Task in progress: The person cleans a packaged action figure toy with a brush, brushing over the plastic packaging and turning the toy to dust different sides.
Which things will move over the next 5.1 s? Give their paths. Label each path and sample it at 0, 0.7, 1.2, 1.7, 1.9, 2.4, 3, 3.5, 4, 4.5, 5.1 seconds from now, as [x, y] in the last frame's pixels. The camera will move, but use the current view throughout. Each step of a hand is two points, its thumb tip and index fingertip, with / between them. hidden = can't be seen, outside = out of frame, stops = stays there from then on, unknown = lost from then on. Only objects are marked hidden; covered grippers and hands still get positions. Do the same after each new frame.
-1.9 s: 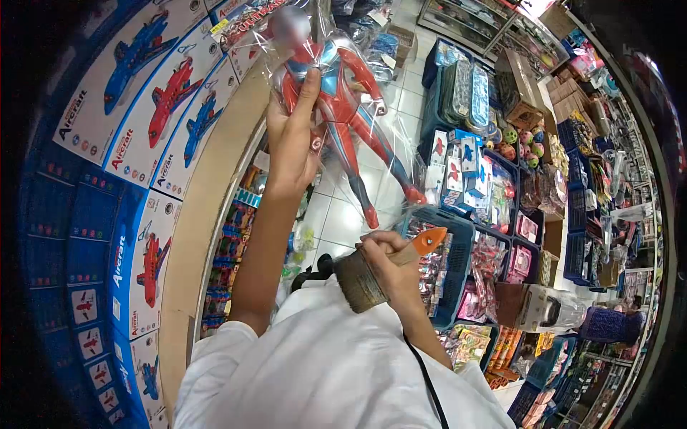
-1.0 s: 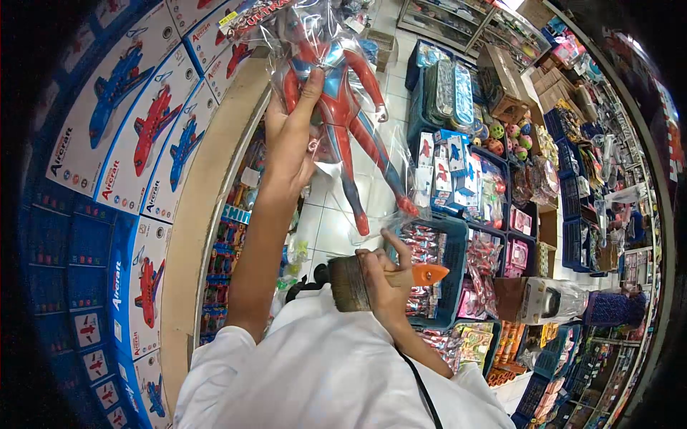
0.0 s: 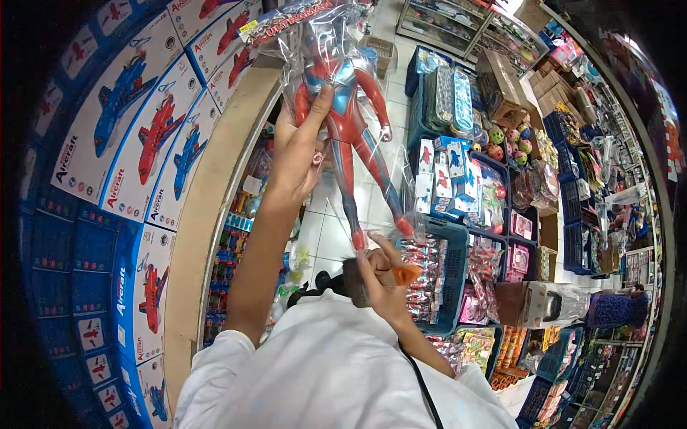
bagged red Ultraman action figure: [339, 120] [331, 117] [333, 116] [381, 80] [383, 60] [344, 124] [328, 189] [345, 198] [345, 192] [345, 190] [355, 195]
wide paintbrush with orange-tipped handle: [374, 279] [376, 280] [366, 284] [374, 274] [378, 260] [406, 251] [399, 244] [414, 244] [427, 224] [437, 211] [435, 220]
left hand: [326, 91]/[322, 83] [313, 89]/[308, 78] [309, 88]/[309, 84] [365, 49]/[372, 55] [370, 32]/[380, 39] [323, 117]/[335, 109] [319, 214]/[317, 175] [336, 242]/[334, 198] [337, 240]/[329, 195] [331, 242]/[319, 199] [337, 246]/[327, 201]
right hand: [360, 262]/[372, 234] [367, 256]/[369, 245] [364, 257]/[364, 253] [413, 242]/[380, 237] [393, 242]/[376, 232] [403, 244]/[397, 232] [381, 263]/[374, 242] [399, 248]/[389, 230] [416, 230]/[409, 208] [408, 219]/[406, 198] [411, 220]/[415, 192]

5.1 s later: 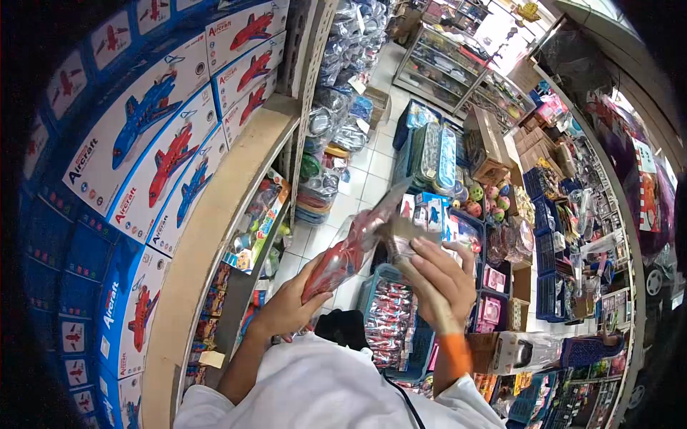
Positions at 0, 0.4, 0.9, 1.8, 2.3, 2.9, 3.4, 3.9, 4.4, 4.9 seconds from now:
bagged red Ultraman action figure: [349, 252] [345, 254] [347, 258] [320, 269] [369, 311] [426, 358] [449, 377] [451, 378] [458, 374] [460, 381]
wide paintbrush with orange-tipped handle: [422, 283] [418, 283] [459, 263] [418, 294] [464, 339] [465, 402] [493, 410] [480, 415] [487, 416] [486, 421]
left hand: [329, 296]/[323, 255] [329, 300]/[321, 261] [327, 303]/[321, 261] [317, 297]/[310, 272] [365, 342]/[356, 315] [419, 384]/[412, 348] [437, 402]/[439, 380] [442, 397]/[440, 386] [452, 391]/[451, 381] [448, 400]/[452, 386]
right hand: [402, 282]/[408, 260] [403, 282]/[406, 262] [446, 262]/[456, 245] [438, 285]/[426, 280] [452, 350]/[468, 321] [451, 408]/[460, 393] [487, 407]/[495, 399] [473, 415]/[480, 406] [478, 414]/[486, 406] [481, 419]/[488, 411]

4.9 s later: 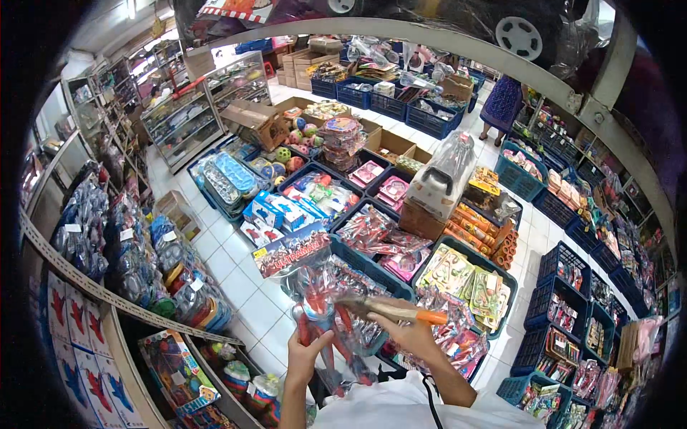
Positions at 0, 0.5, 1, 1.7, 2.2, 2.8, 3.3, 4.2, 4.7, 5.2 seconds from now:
bagged red Ultraman action figure: [319, 312] [321, 320] [302, 319] [285, 329] [254, 338] [227, 361] [200, 369] [214, 356] stops
wide paintbrush with orange-tipped handle: [386, 311] [398, 298] [378, 329] [358, 343] [337, 377] [307, 346] [265, 390] [276, 354] [279, 386] [280, 400]
left hand: [330, 335]/[322, 321] [328, 344]/[314, 320] [316, 344]/[299, 319] [298, 356]/[280, 328] [264, 367]/[247, 334] [238, 385]/[222, 357] [203, 388]/[183, 354] [216, 382]/[201, 341] stops
right hand: [372, 319]/[373, 303] [376, 309]/[379, 293] [370, 342]/[361, 328] [350, 353]/[342, 336] [329, 379]/[312, 354] [337, 372]/[337, 327] [281, 386]/[277, 375] [285, 359]/[281, 366] [282, 383]/[280, 384] [270, 399]/[271, 395]

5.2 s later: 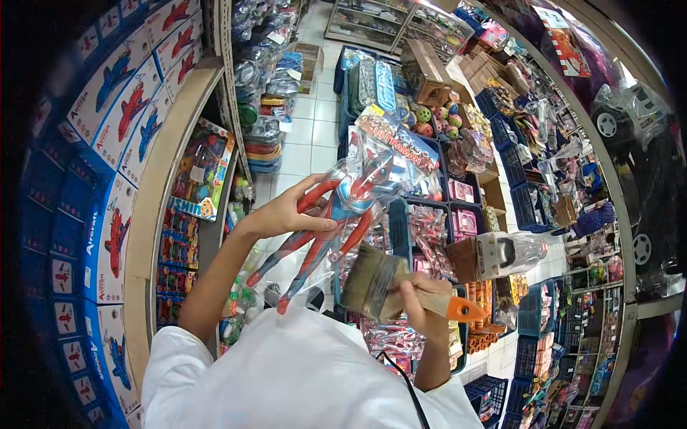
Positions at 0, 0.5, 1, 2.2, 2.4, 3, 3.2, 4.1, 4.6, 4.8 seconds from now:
bagged red Ultraman action figure: [348, 206] [340, 213] [338, 216] [335, 187] [347, 201] [339, 206] [337, 204] [343, 204] [335, 191] [328, 189]
wide paintbrush with orange-tipped handle: [401, 292] [389, 300] [416, 269] [410, 271] [386, 274] [403, 264] [416, 258] [394, 283] [387, 270] [409, 263]
left hand: [333, 229]/[335, 182] [328, 239]/[328, 182] [323, 241]/[325, 186] [321, 202]/[319, 171] [336, 217]/[334, 181] [325, 232]/[322, 190] [320, 232]/[313, 189] [325, 236]/[328, 189] [329, 241]/[326, 209] [324, 236]/[322, 208]
right hand: [397, 285]/[393, 282] [395, 291]/[387, 291] [421, 267]/[417, 267] [428, 271]/[437, 240] [392, 275]/[395, 246] [390, 272]/[392, 262] [395, 267]/[394, 255] [383, 284]/[381, 275] [385, 276]/[381, 267] [401, 267]/[416, 239]

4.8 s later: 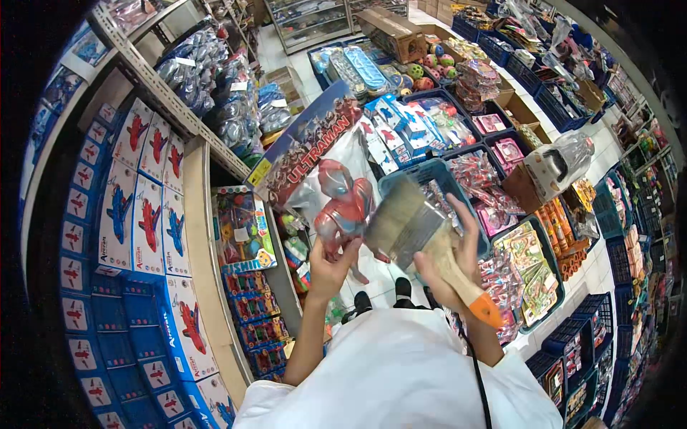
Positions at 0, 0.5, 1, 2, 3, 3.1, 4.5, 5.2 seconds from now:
bagged red Ultraman action figure: [338, 202] [329, 207] [336, 223] [337, 219] [342, 222] [342, 225] [331, 228] [341, 226]
wide paintbrush with orange-tipped handle: [428, 245] [425, 251] [434, 245] [424, 269] [428, 271] [418, 273] [437, 250] [426, 270]
left hand: [355, 245]/[343, 221] [352, 244]/[340, 226] [369, 247]/[357, 233] [369, 248]/[357, 232] [372, 255]/[357, 235] [371, 253]/[355, 234] [342, 262]/[322, 228] [339, 258]/[326, 216]
right hand: [422, 252]/[425, 217] [410, 276]/[408, 225] [409, 248]/[416, 223] [396, 268]/[389, 248] [388, 271]/[386, 242] [388, 270]/[388, 237] [408, 272]/[403, 246] [403, 272]/[388, 246]

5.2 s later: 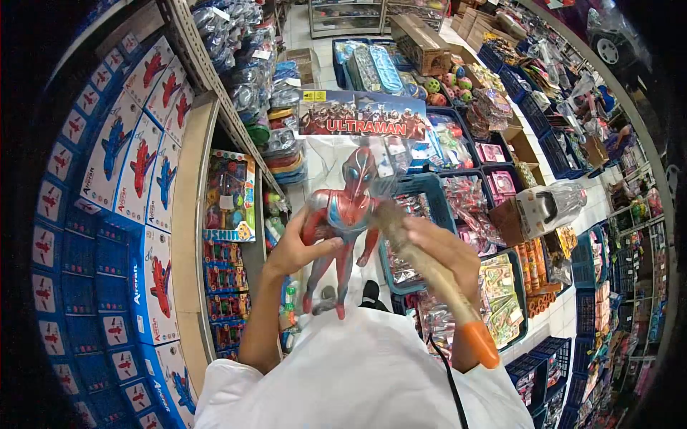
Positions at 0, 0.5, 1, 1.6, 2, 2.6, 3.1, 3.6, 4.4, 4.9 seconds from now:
bagged red Ultraman action figure: [347, 212] [347, 205] [345, 205] [343, 210] [344, 211] [347, 213] [348, 204] [345, 207] [335, 202] [338, 196]
wide paintbrush with orange-tipped handle: [429, 271] [420, 284] [395, 305] [428, 270] [432, 272] [450, 248] [436, 262] [437, 270] [395, 295] [394, 299]
left hand: [338, 244]/[333, 199] [336, 234]/[324, 185] [333, 237]/[323, 190] [330, 228]/[318, 186] [328, 225]/[321, 186] [328, 220]/[335, 186] [318, 209]/[347, 185] [322, 199]/[343, 186] [333, 221]/[318, 186] [340, 220]/[322, 179]
right hand: [405, 269]/[399, 240] [406, 275]/[397, 247] [393, 289]/[377, 273] [403, 262]/[399, 241] [400, 266]/[396, 244] [416, 254]/[423, 223] [397, 277]/[398, 249] [399, 281]/[399, 250] [402, 290]/[370, 278] [386, 298]/[365, 277]

